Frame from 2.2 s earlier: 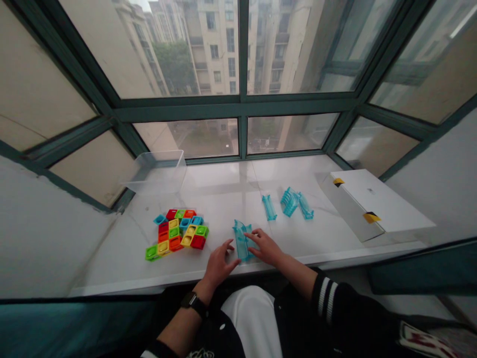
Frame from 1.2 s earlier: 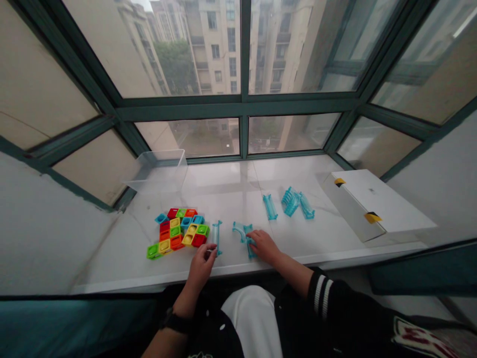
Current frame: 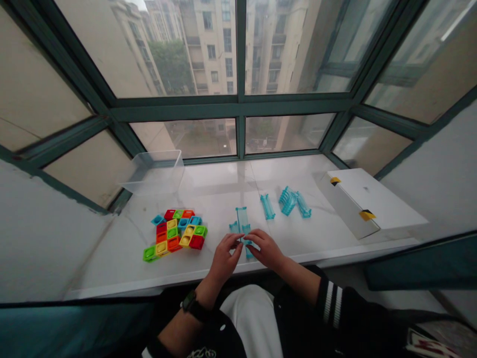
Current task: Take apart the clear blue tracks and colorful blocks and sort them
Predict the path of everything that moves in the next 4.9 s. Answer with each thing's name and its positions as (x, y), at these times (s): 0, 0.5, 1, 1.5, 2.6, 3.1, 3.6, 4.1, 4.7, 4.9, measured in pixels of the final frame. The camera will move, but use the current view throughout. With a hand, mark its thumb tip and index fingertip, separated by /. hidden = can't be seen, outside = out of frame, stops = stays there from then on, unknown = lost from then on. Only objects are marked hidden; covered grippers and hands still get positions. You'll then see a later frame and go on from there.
clear blue straight track: (243, 222) (261, 213) (268, 205) stops
clear blue straight track: (248, 248) (248, 248) (248, 248) (248, 248) (248, 248) (248, 248) (248, 248) (248, 240) (252, 234) (251, 232)
left hand: (242, 244)/(245, 236) (264, 235)/(264, 222) (272, 227)/(269, 213) (273, 227)/(268, 212) (273, 227)/(268, 214) (273, 227)/(268, 214) (250, 224)/(250, 215) (229, 248)/(230, 239) (236, 252)/(233, 242) (233, 247)/(231, 242)
right hand: (248, 245)/(242, 239) (273, 230)/(266, 226) (276, 215)/(270, 211) (274, 214)/(269, 210) (274, 218)/(273, 209) (274, 219)/(273, 210) (277, 226)/(279, 214) (254, 256)/(248, 246) (260, 250)/(253, 241) (259, 249)/(252, 240)

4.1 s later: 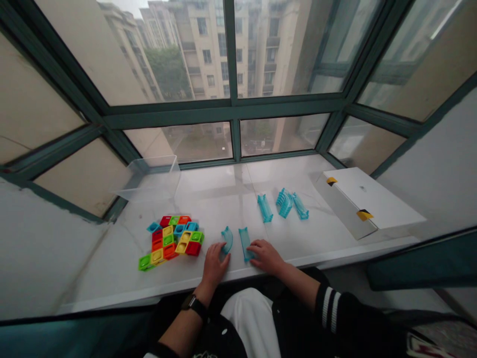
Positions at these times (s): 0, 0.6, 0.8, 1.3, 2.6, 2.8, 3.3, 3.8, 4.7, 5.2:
clear blue straight track: (245, 245) (249, 238) (248, 236) (238, 234) (264, 210) (267, 207) stops
left hand: (227, 253)/(227, 244) (234, 257)/(231, 247) (230, 253)/(229, 247) (241, 247)/(242, 237) (265, 237)/(264, 222) (269, 230)/(267, 216) (271, 223)/(265, 211) (271, 223)/(266, 211) (271, 227)/(265, 214) (271, 228)/(265, 214)
right hand: (252, 261)/(246, 250) (258, 254)/(251, 245) (257, 253)/(250, 244) (250, 252)/(244, 242) (269, 225)/(269, 216) (273, 219)/(273, 212) stops

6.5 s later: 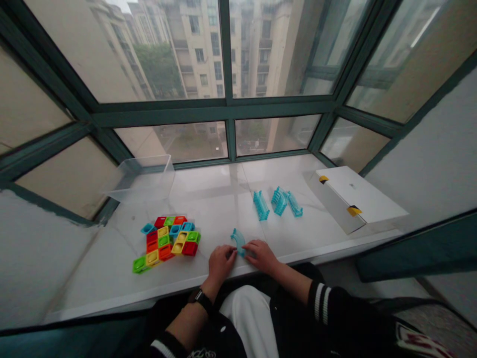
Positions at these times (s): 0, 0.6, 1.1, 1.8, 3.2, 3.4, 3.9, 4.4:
clear blue curved track: (239, 242) (251, 222) (284, 192) (282, 195) stops
right hand: (246, 257)/(242, 248) (262, 237)/(258, 236) (290, 202)/(288, 201) (288, 204)/(285, 203) (287, 206)/(285, 199) (287, 207)/(285, 199) (286, 206)/(286, 196) (286, 207)/(287, 195)

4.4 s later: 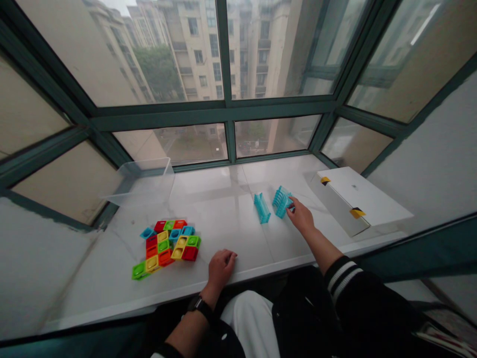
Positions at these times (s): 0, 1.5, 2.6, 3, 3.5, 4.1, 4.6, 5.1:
cluster of colorful blocks: (165, 245) (168, 241) (210, 256) (212, 256) (210, 256) (203, 255) stops
green block: (193, 241) (194, 241) (238, 255) (242, 253) (249, 251) (262, 237) (270, 234) (272, 231)
red block: (190, 254) (190, 254) (233, 272) (236, 271) (229, 271) stops
yellow block: (177, 253) (179, 253) (224, 266) (231, 265) hidden hidden hidden hidden
left hand: (234, 254)/(236, 258) (180, 235)/(166, 226) (225, 246)/(213, 237) (232, 251)/(224, 236) (239, 258)/(236, 239) (228, 256)/(226, 239) stops
right hand: (288, 209)/(288, 197) (281, 241)/(277, 238) (247, 260)/(239, 256) (251, 258)/(243, 252) (254, 258)/(253, 251) (262, 244)/(263, 225) (273, 238)/(272, 229) (272, 237)/(272, 223)

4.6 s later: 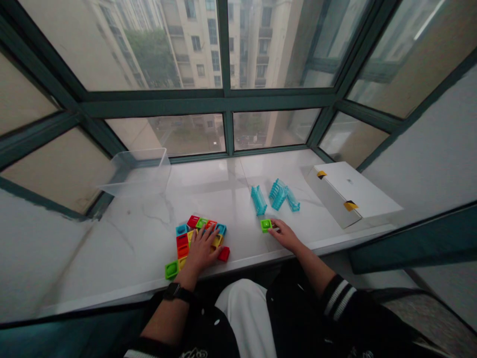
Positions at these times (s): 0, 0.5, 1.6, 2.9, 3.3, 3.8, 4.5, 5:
red block: (224, 255) (224, 255) (224, 255) (238, 235) (235, 237) (242, 237) (288, 218) (285, 219)
left hand: (221, 246)/(219, 230) (221, 246)/(219, 230) (224, 244)/(221, 230) (238, 248)/(234, 229) (239, 244)/(235, 232) (244, 247)/(240, 232) (211, 246)/(211, 240) (207, 248)/(208, 242)
right hand: (269, 230)/(268, 221) (267, 228)/(267, 215) (258, 232)/(255, 225) (245, 236)/(242, 228) (239, 243)/(239, 226) (240, 248)/(240, 228) (284, 223)/(288, 212) (282, 224)/(285, 213)

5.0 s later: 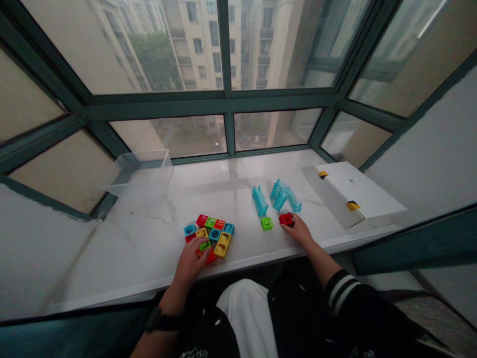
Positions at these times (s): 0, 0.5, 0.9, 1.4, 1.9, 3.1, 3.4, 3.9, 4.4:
yellow block: (221, 250) (220, 249) (222, 248) (221, 251) (222, 238) (249, 236) (273, 237) stops
left hand: (208, 248)/(209, 242) (210, 253)/(209, 244) (226, 254)/(219, 248) (221, 256)/(218, 248) (218, 247)/(214, 233) (245, 251)/(241, 231) (227, 248)/(224, 233) (218, 246)/(215, 233) (218, 247)/(216, 235)
right hand: (283, 224)/(287, 213) (281, 223)/(280, 215) (236, 251)/(225, 240) (236, 256)/(224, 242) (234, 255)/(226, 239) (248, 246)/(247, 226) (273, 245)/(271, 229) stops

